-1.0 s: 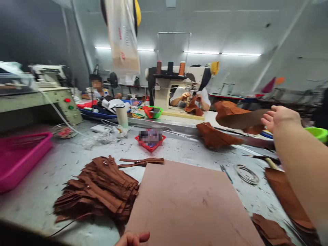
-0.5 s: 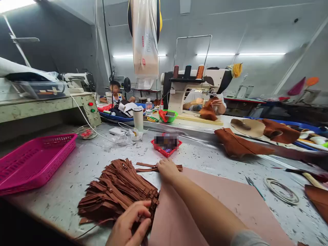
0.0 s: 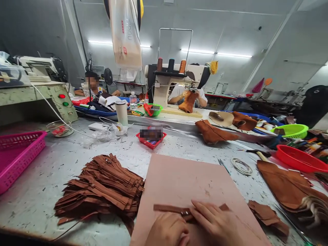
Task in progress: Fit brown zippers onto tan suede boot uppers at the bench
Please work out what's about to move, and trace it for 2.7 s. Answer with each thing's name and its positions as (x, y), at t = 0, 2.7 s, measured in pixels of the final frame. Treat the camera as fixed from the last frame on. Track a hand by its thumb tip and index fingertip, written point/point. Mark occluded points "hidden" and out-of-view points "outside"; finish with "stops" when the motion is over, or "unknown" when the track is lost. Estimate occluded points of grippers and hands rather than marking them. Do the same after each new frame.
brown zipper: (191, 212) (228, 233)

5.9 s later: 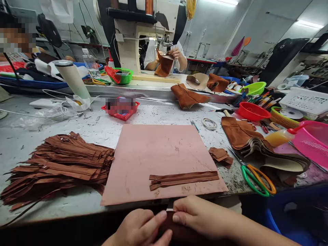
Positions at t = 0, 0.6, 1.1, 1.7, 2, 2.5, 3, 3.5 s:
brown zipper: (184, 179) (182, 176) (182, 175) (179, 177) (178, 177) (181, 177) (178, 176) (177, 177)
tan suede boot upper with cream lining: (174, 227) (174, 199) (172, 196) (172, 194) (177, 195) (186, 197) (190, 198) (197, 197)
left hand: (154, 228)/(167, 230) (155, 200)/(161, 196) (152, 195)/(160, 191) (156, 192)/(161, 190) (165, 195)/(166, 183) (178, 205)/(172, 182) (184, 210)/(178, 182) (191, 215)/(190, 186)
right hand: (175, 219)/(182, 228) (169, 185)/(173, 188) (169, 185)/(172, 190) (174, 183)/(180, 186) (175, 180)/(181, 183) (185, 177)/(192, 181) (186, 175)/(192, 179) (200, 173)/(206, 177)

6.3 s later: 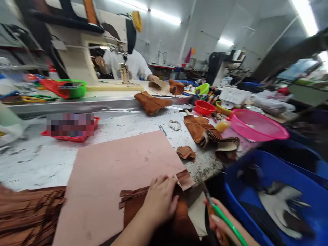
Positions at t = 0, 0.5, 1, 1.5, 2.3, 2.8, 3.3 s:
brown zipper: (153, 187) (152, 188) (151, 188) (150, 186) (152, 187) (148, 198) (147, 200)
tan suede boot upper with cream lining: (159, 215) (155, 208) (156, 206) (157, 197) (177, 203) (169, 211) (169, 210)
green and orange handled scissors: hidden (197, 206) (200, 180) (203, 163) (214, 163) stops
left hand: (177, 197)/(179, 183) (173, 194)/(180, 181) (173, 192)/(180, 180) (172, 189)/(182, 178) (178, 176)/(180, 179) (176, 184)/(181, 187) (177, 186)/(182, 190)

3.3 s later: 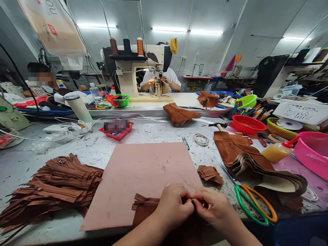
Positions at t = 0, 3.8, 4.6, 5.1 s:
brown zipper: (156, 202) hidden (155, 191) (155, 199)
tan suede boot upper with cream lining: (174, 222) (166, 183) (162, 179) (164, 182)
left hand: (188, 202)/(193, 208) (150, 197)/(149, 204) (148, 159)/(155, 160) (139, 226)/(143, 212)
right hand: (196, 198)/(190, 202) (137, 236)/(135, 234) (151, 179)/(148, 188) (145, 191)/(149, 193)

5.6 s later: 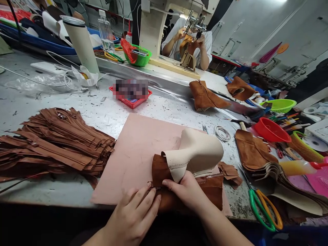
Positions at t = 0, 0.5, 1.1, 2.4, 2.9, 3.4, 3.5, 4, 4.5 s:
brown zipper: (172, 187) (169, 186) (174, 186) hidden hidden hidden hidden (160, 188) (176, 192)
tan suede boot upper with cream lining: (187, 169) (187, 170) (190, 169) (189, 168) (188, 167) (188, 167) (188, 166) (189, 166) (193, 183)
left hand: (152, 212)/(162, 198) (155, 208)/(160, 197) (158, 216)/(160, 197) (170, 218)/(170, 181) (165, 221)/(172, 182) (172, 222)/(175, 183) (174, 221)/(177, 183) (185, 208)/(185, 193) (170, 211)/(175, 193)
right hand: (162, 180)/(159, 176) (162, 179)/(161, 180) (164, 178)/(166, 184) (181, 172)/(182, 174) (182, 173)/(183, 169) (183, 177)/(182, 167) (183, 177)/(181, 169) (186, 177)/(184, 172) (196, 191)/(197, 174)

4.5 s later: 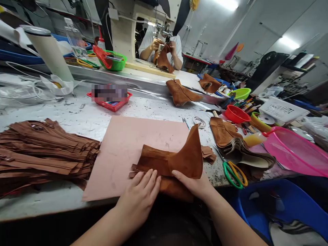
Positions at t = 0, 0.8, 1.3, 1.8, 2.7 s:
brown zipper: (161, 177) (155, 176) (161, 176) (159, 173) (157, 171)
left hand: (158, 194)/(161, 179) (172, 206)/(171, 182) (167, 211)/(170, 182) (169, 209)/(171, 182) (179, 207)/(182, 181)
right hand: (176, 171)/(177, 158) (173, 173)/(171, 172) (191, 172)/(184, 168) (186, 165)/(186, 158) (186, 166)/(187, 167)

